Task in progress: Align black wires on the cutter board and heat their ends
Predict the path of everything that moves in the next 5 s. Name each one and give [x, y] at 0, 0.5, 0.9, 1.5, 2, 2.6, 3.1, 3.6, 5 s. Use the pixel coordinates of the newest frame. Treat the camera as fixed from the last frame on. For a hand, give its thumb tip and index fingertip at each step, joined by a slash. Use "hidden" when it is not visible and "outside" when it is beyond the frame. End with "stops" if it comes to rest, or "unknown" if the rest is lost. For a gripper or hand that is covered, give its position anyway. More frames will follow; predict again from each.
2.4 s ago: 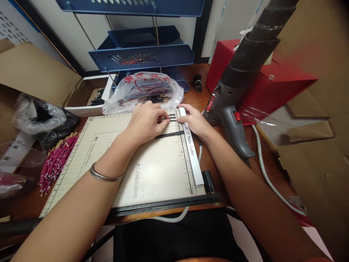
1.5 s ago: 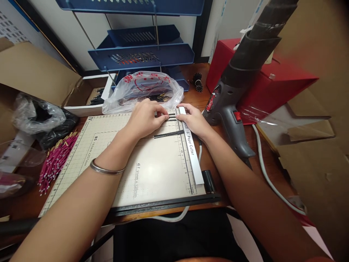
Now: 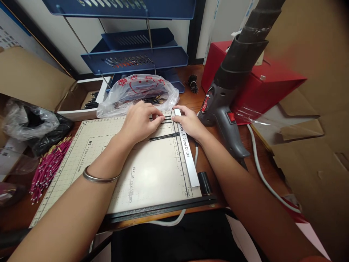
short black wire: [164, 135] [164, 135] [166, 135] [160, 130] [158, 129] [158, 129] [158, 129] [158, 128] [159, 126]
left hand: [163, 117]/[162, 119] [166, 125]/[162, 129] [169, 132]/[170, 136] [163, 129]/[162, 132] [161, 125]/[161, 129] [163, 127]/[162, 131] [163, 128]/[162, 131] [161, 126]/[161, 128] [163, 124]/[163, 127]
right hand: [172, 118]/[171, 108] [174, 115]/[170, 108] [173, 116]/[170, 109] [174, 123]/[171, 107] [168, 127]/[170, 107] [167, 127]/[170, 108] [168, 128]/[171, 108] [172, 125]/[171, 108] [173, 125]/[171, 108]

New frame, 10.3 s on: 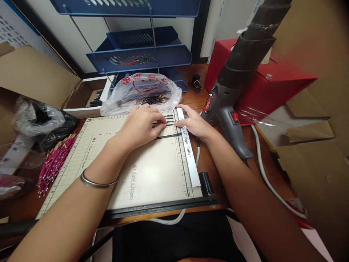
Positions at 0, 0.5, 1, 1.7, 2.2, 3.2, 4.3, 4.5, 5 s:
left hand: [164, 124]/[164, 127] [165, 124]/[164, 126] [165, 123]/[164, 126] [165, 124]/[164, 127] [165, 124]/[164, 127] [165, 124]/[164, 127] [171, 131]/[172, 135] [172, 133]/[173, 137] [170, 134]/[172, 138]

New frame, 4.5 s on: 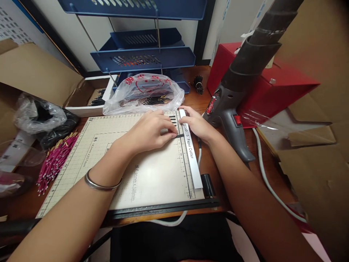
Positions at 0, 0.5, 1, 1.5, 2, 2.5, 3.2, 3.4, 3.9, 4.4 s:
short black wire: [170, 136] [169, 136] [165, 132] stops
left hand: [175, 134]/[175, 138] [173, 136]/[175, 140] [168, 131]/[170, 134] [169, 131]/[169, 133] [169, 129]/[168, 131] [169, 127]/[168, 132] [167, 129]/[169, 133] stops
right hand: [179, 121]/[176, 109] [179, 121]/[176, 108] [178, 125]/[176, 108] [175, 129]/[176, 108] [174, 129]/[176, 108] [174, 130]/[176, 108] [173, 131]/[176, 108] [173, 131]/[176, 108] [177, 129]/[176, 109] [177, 130]/[176, 109]

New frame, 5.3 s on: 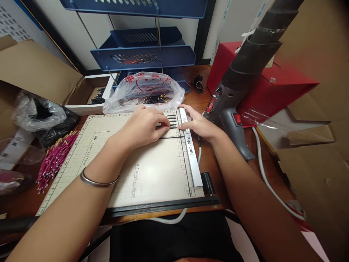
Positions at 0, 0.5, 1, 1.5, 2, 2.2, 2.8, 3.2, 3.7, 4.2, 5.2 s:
left hand: [167, 127]/[167, 131] [168, 128]/[166, 131] [172, 129]/[171, 132] [173, 137]/[174, 140] [170, 133]/[172, 136] [170, 133]/[172, 136] [169, 133]/[172, 135] [170, 133]/[172, 135] [171, 129]/[170, 134] [169, 127]/[167, 134] [169, 134]/[169, 136]
right hand: [178, 128]/[176, 107] [178, 127]/[176, 106] [178, 127]/[176, 107] [178, 127]/[176, 104] [174, 134]/[173, 106] [174, 135]/[173, 106] [175, 135]/[173, 106] [174, 134]/[174, 105] [174, 134]/[174, 105] [176, 130]/[176, 104] [175, 133]/[176, 104]

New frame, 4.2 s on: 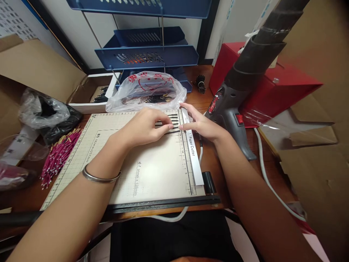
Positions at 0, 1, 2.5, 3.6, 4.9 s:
left hand: [171, 126]/[169, 132] [171, 133]/[171, 135] [170, 134]/[170, 136] [169, 131]/[168, 133] [170, 130]/[169, 135]

